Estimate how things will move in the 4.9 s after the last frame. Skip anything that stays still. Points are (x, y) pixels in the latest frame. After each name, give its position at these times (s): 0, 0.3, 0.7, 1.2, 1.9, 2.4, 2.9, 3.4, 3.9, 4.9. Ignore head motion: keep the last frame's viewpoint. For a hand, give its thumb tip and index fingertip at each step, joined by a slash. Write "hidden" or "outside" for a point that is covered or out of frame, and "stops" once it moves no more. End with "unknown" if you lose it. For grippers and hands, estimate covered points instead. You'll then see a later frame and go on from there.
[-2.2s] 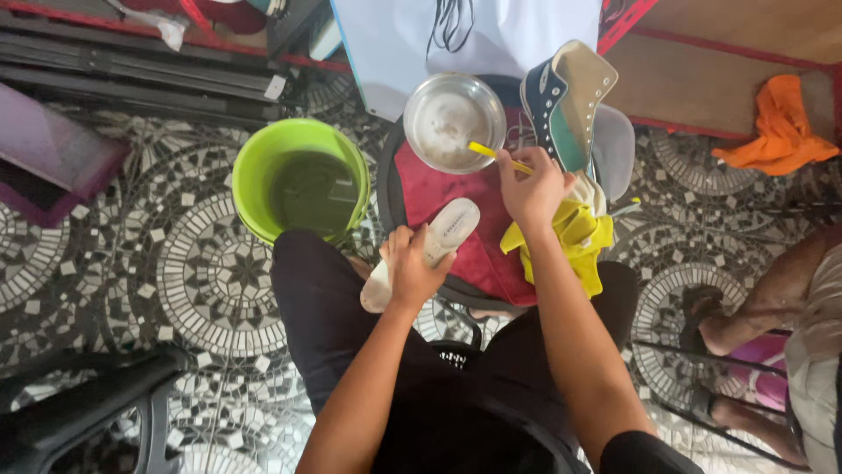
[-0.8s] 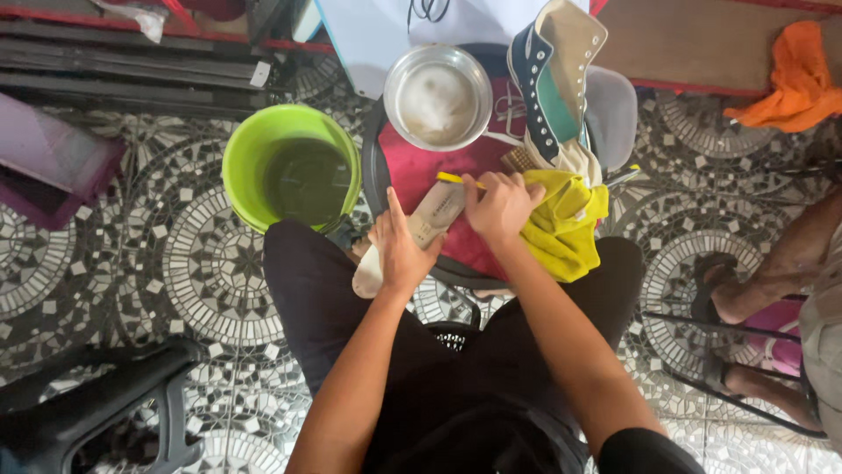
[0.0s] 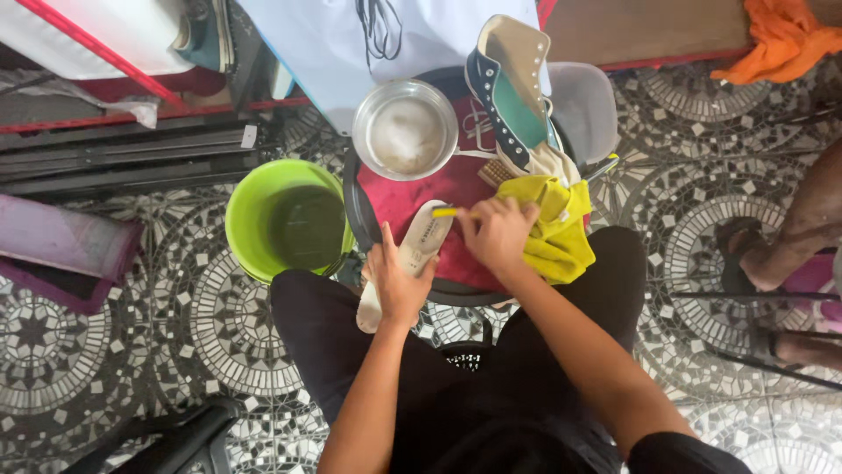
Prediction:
yellow toothbrush: (458, 212) (446, 226) (446, 237) (440, 244) (460, 220) (445, 245) (441, 240) (459, 202) (451, 224) (434, 149)
left hand: (437, 263)/(386, 223) (439, 262)/(392, 223) (436, 263)/(405, 232) stops
right hand: (461, 214)/(472, 218) (456, 221)/(466, 226) (452, 233)/(465, 237) (444, 241)/(458, 241) (461, 217)/(478, 216) (446, 241)/(461, 239) (450, 234)/(466, 241) (464, 199)/(476, 203) (454, 225)/(464, 224) (443, 147)/(451, 138)

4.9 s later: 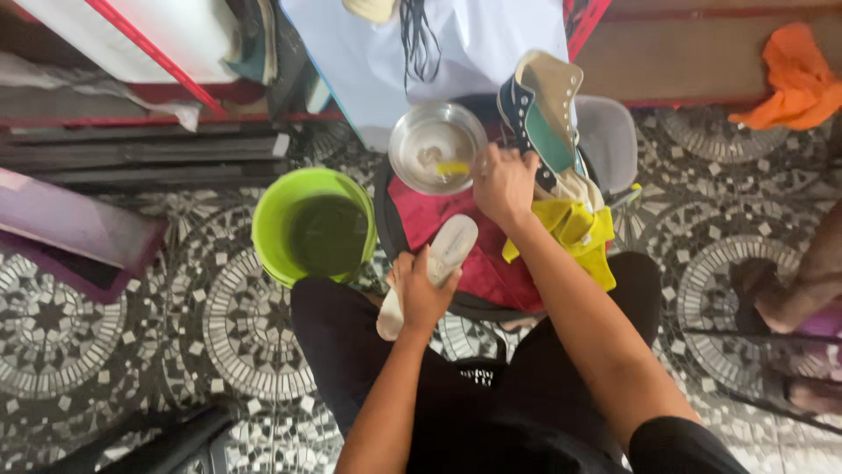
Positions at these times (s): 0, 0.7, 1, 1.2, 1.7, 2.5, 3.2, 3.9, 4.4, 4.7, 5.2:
yellow toothbrush: (466, 167) (470, 248) (483, 238) (475, 260) (470, 254) (494, 221) (507, 210) stops
yellow cloth: (574, 237) (574, 237) (574, 237) (574, 237) (574, 237) (574, 237) (573, 239) (456, 245) (462, 228) (442, 239) (537, 245)
right hand: (474, 166)/(483, 158) (475, 247)/(481, 249) (496, 237)/(497, 242) (482, 261)/(489, 263) (484, 256)/(488, 262) (494, 245)/(502, 215) (588, 256)/(602, 235) (448, 258)/(448, 248) (466, 235)/(459, 211) (455, 243)/(448, 228) (556, 235)/(565, 215)

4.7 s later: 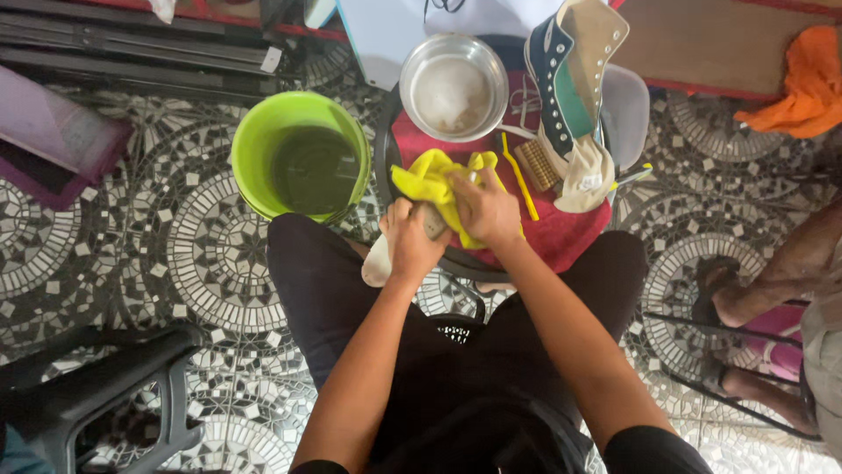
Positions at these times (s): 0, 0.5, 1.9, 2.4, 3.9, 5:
white shoe insole: (421, 225) (428, 222) (450, 205) (447, 225) (414, 211) (438, 210)
yellow toothbrush: (520, 179) (520, 179) (520, 179) (520, 179) (507, 169) (465, 109)
yellow cloth: (445, 188) (542, 208) (557, 231) stops
left hand: (450, 232)/(428, 212) (455, 231)/(428, 192) (458, 215)/(441, 174) (397, 189)/(383, 160) (382, 265)/(373, 246) (394, 248)/(380, 247)
right hand: (456, 195)/(451, 178) (563, 201)/(575, 182) (478, 292)/(481, 258) (497, 295)/(491, 294) (518, 182)/(516, 186) (481, 127)/(475, 121)

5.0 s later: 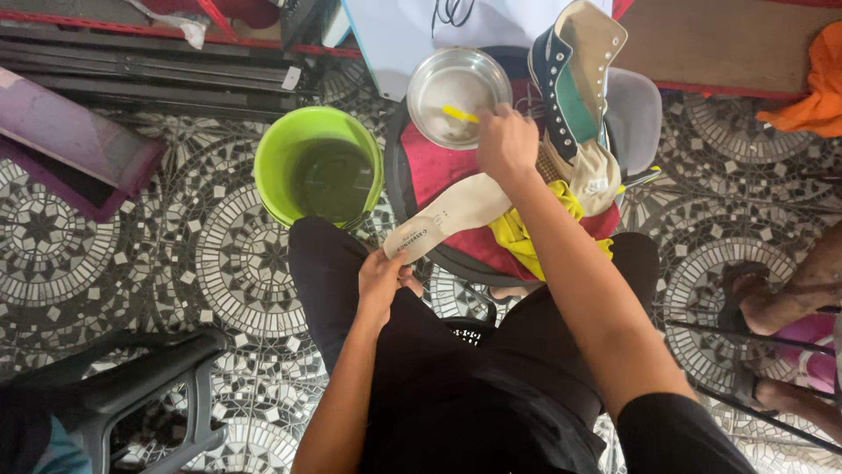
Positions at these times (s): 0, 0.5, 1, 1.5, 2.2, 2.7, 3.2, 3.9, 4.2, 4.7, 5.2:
white shoe insole: (447, 215) (446, 189) (459, 197) stops
yellow toothbrush: (472, 117) (506, 191) (461, 215) (458, 212) (477, 186) (460, 204) (469, 218) (495, 185) (492, 125) (489, 125) (486, 208)
left hand: (404, 251)/(392, 251) (415, 230)/(417, 240) (437, 238)/(404, 246) (438, 235)/(415, 243) stops
right hand: (488, 134)/(482, 128) (514, 203)/(510, 193) (466, 219)/(471, 215) (468, 212)/(475, 211) (485, 190)/(492, 188) (479, 206)/(479, 212) (484, 221)/(486, 223) (498, 197)/(498, 194) (499, 132)/(505, 130) (498, 137)/(502, 134) (498, 212)/(500, 212)

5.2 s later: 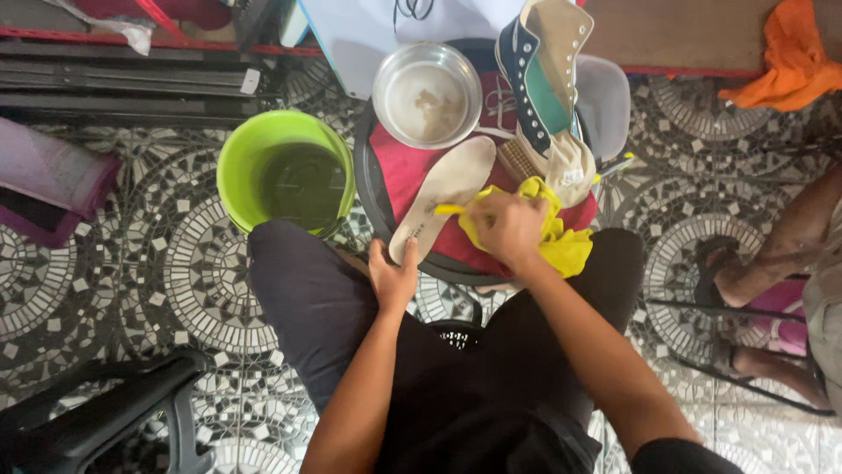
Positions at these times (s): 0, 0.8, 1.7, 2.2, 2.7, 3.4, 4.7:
yellow toothbrush: (462, 211) (461, 194) (450, 193) (450, 189) (431, 219) (447, 186) (450, 187)
right hand: (474, 212)/(477, 212) (475, 205)/(479, 210) (461, 192)/(470, 202) (458, 189)/(470, 192) (445, 216)/(457, 222) (457, 189)/(471, 197) (462, 188)/(468, 193)

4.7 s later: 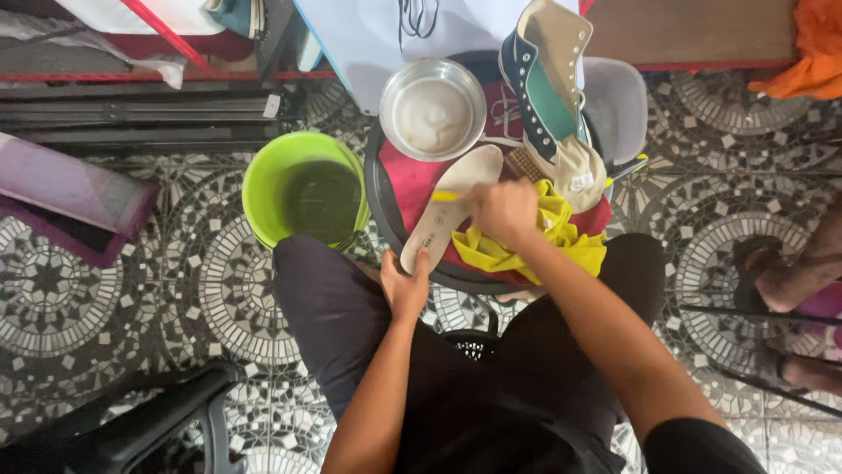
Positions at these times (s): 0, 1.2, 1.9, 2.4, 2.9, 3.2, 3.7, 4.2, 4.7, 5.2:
white shoe insole: (446, 207) (445, 212) (445, 210) (432, 223) (427, 235) stops
yellow toothbrush: (458, 198) (455, 139) (486, 189) (469, 218) (484, 191) (479, 192) (444, 225) (475, 180) (461, 135) (457, 136)
left hand: (425, 251)/(408, 263) (426, 251)/(410, 263) (419, 261)/(389, 250) (422, 264)/(386, 263) (425, 248)/(395, 258) stops
right hand: (470, 198)/(476, 203) (464, 145)/(468, 143) (490, 196)/(491, 193) (478, 220)/(482, 217) (489, 200)/(493, 202) (491, 196)/(497, 199) (451, 230)/(461, 239) (486, 184)/(494, 186) (470, 139)/(481, 141) (466, 141)/(477, 142)

